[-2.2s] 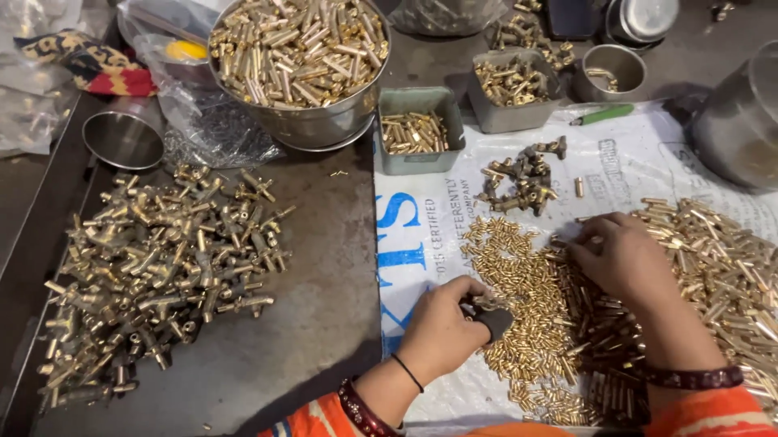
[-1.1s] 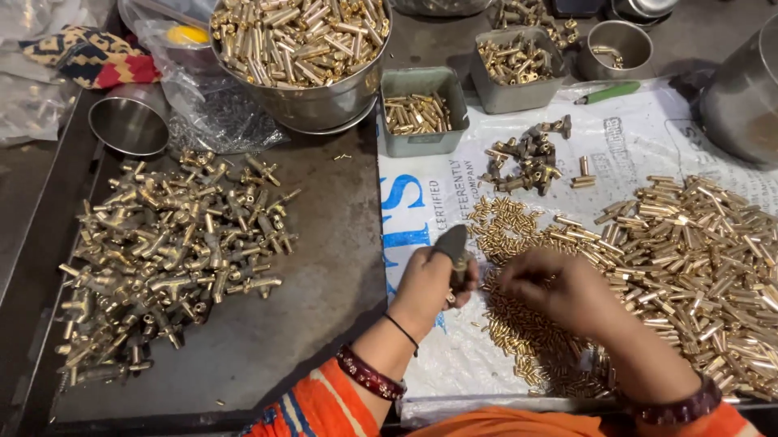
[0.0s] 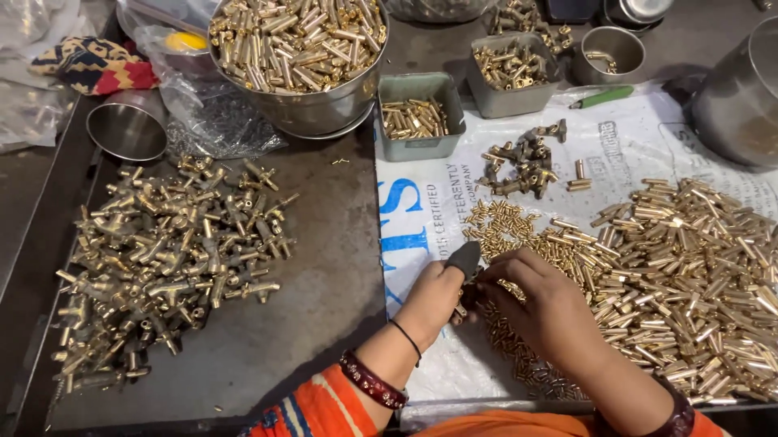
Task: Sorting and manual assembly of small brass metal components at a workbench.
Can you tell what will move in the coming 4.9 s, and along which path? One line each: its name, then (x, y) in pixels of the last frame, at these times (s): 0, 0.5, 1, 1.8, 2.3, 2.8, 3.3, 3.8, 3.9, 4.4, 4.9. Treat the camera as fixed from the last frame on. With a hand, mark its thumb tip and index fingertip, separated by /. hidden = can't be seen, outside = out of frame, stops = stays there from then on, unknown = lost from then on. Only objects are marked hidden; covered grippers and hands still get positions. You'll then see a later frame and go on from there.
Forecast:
brass valve body: hidden (533, 171) (467, 248) (489, 292) (481, 282) (494, 295) (472, 268) (482, 280) (488, 281) (484, 293) (469, 296)
left hand: (466, 252)/(471, 288) (469, 264)/(475, 281) (478, 272)/(460, 237) (477, 308)/(484, 269) (505, 297)/(511, 268) (505, 310)/(515, 283) (491, 281)/(502, 258) (500, 291)/(490, 272) (505, 294)/(496, 276) (491, 305)/(496, 281) (480, 268)/(494, 290)
right hand: (489, 293)/(491, 278) (532, 186)/(529, 166) (504, 233)/(501, 211) (573, 289)/(565, 270) (557, 272)/(550, 252) (524, 292)/(524, 278) (567, 213)/(573, 201) (526, 271)/(516, 257) (519, 278)/(506, 266) (512, 285)/(507, 277) (577, 223)/(569, 211)

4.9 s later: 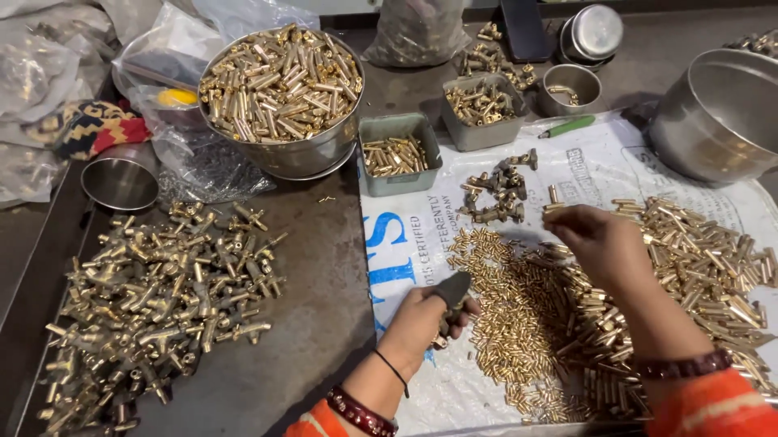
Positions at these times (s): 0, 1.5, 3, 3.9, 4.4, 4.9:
brass valve body: hidden hidden (441, 278) (446, 291) (455, 290) (461, 298)
brass spindle: (554, 208) (554, 208) (554, 208) (557, 200) (499, 261) (476, 284)
left hand: (459, 290)/(473, 310) (439, 282)/(454, 300) (455, 289)/(452, 274) (467, 297)/(472, 283) (469, 305)/(477, 283) (475, 309)/(468, 287)
right hand: (546, 242)/(539, 231) (467, 306)/(465, 292) (502, 292)/(496, 274) (554, 205)/(552, 190) (501, 266)/(494, 257) (489, 273)/(481, 264)

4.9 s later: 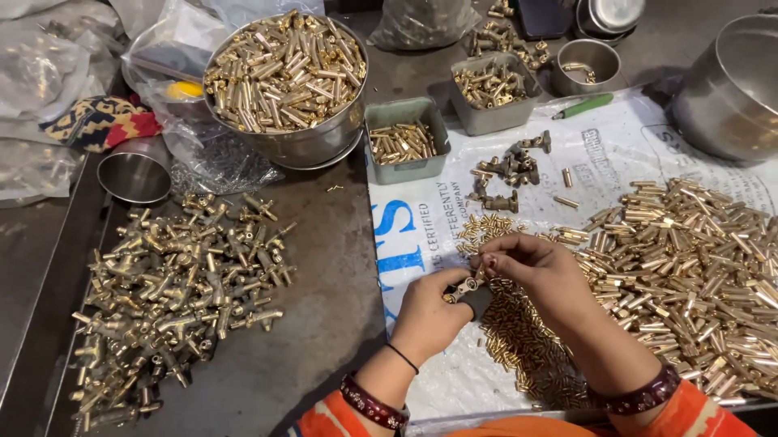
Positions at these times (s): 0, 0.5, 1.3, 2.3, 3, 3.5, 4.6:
brass valve body: (466, 286) (458, 303) (439, 284) (439, 285) (441, 283) (435, 285) hidden
brass valve body: hidden hidden hidden hidden (489, 207) (462, 269) (511, 244)
left hand: (480, 297)/(473, 275) (471, 279)/(484, 288) (426, 244)/(450, 269) (425, 249)/(445, 249) (423, 244)/(457, 273) (413, 246)/(444, 268) (212, 227)/(217, 217)
right hand: (494, 261)/(486, 251) (485, 281)/(479, 266) (465, 252)/(463, 246) (456, 274)/(459, 261) (503, 230)/(494, 200) (467, 300)/(454, 280) (543, 248)/(526, 243)

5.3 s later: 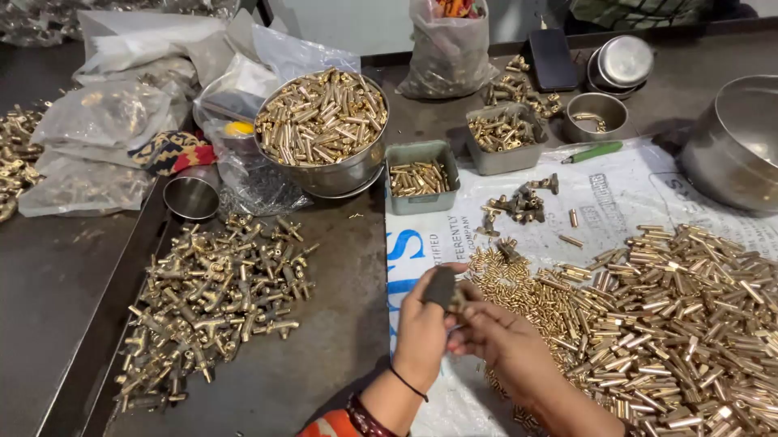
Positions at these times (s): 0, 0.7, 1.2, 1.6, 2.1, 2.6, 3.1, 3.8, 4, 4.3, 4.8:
brass valve body: (457, 303) (487, 242) (444, 289) (456, 308) (450, 309) (450, 310) (456, 316) (460, 319) hidden hidden hidden
brass valve body: (508, 251) (508, 251) (508, 251) (508, 251) (508, 251) (508, 251) (508, 251) (515, 247) (480, 275) (456, 292) (470, 308)
left hand: (447, 285)/(463, 267) (498, 242)/(494, 223) (435, 253)/(459, 273) (449, 285)/(461, 283) (445, 275)/(458, 285) (448, 278)/(462, 287) (452, 289)/(467, 291) (462, 294)/(473, 293) (483, 311)/(486, 290) (474, 299)/(479, 294) (483, 321)/(497, 306)
right hand: (475, 312)/(457, 313) (537, 227)/(494, 243) (585, 185)/(562, 187) (539, 262)/(539, 254) (533, 266)/(539, 260) (474, 315)/(464, 303) (472, 318)/(473, 309) (518, 252)/(515, 238) (499, 266)/(495, 239) (577, 307)/(575, 293) (523, 327)/(521, 312)

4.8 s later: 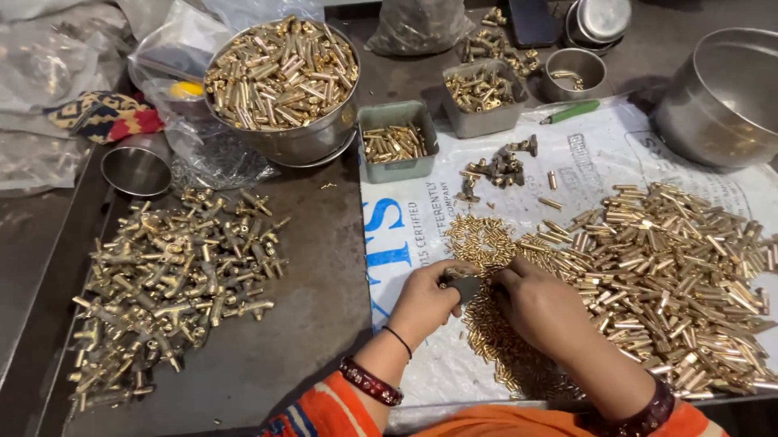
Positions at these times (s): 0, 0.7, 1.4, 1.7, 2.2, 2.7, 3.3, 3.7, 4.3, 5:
brass valve body: (451, 279) (463, 281) (474, 292) (465, 278) (460, 282) (461, 282) (455, 277) (461, 281) (482, 308) (453, 281)
left hand: (463, 292)/(476, 276) (475, 293)/(485, 279) (475, 313)/(484, 285) (472, 290)/(490, 281) (472, 293)/(484, 292) (477, 297)/(484, 282) (471, 294)/(478, 282) (468, 299)/(479, 276) (478, 312)/(492, 289) (477, 293)/(488, 278)
right hand: (503, 295)/(500, 281) (512, 279)/(502, 262) (503, 287)/(497, 270) (514, 280)/(505, 259) (511, 286)/(505, 267) (516, 277)/(509, 261) (499, 294)/(491, 278) (508, 285)/(499, 278) (516, 273)/(502, 276) (513, 282)/(504, 269)

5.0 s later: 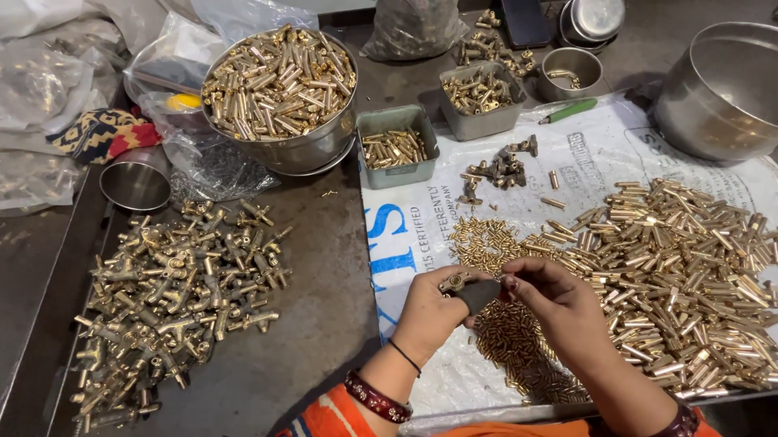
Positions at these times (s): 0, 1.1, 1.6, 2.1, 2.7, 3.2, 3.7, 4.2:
brass valve body: (455, 284) (459, 285) (458, 279) (479, 297) (461, 282) (460, 279) (472, 288) (461, 304)
brass spindle: (552, 202) (552, 202) (552, 202) (552, 202) (537, 207) (490, 229) (484, 273) hidden
left hand: (480, 296)/(490, 280) (482, 297)/(491, 273) (475, 295)/(479, 273) (475, 314)/(483, 289) (479, 297)/(483, 277) (477, 289)/(475, 272) (478, 305)/(482, 282) (465, 280)/(476, 294)
right hand: (516, 283)/(506, 271) (516, 285)/(504, 269) (525, 270)/(520, 245) (505, 299)/(498, 283) (533, 221)/(520, 198) (495, 237)/(484, 217) (496, 269)/(490, 263) (485, 292)/(480, 271)

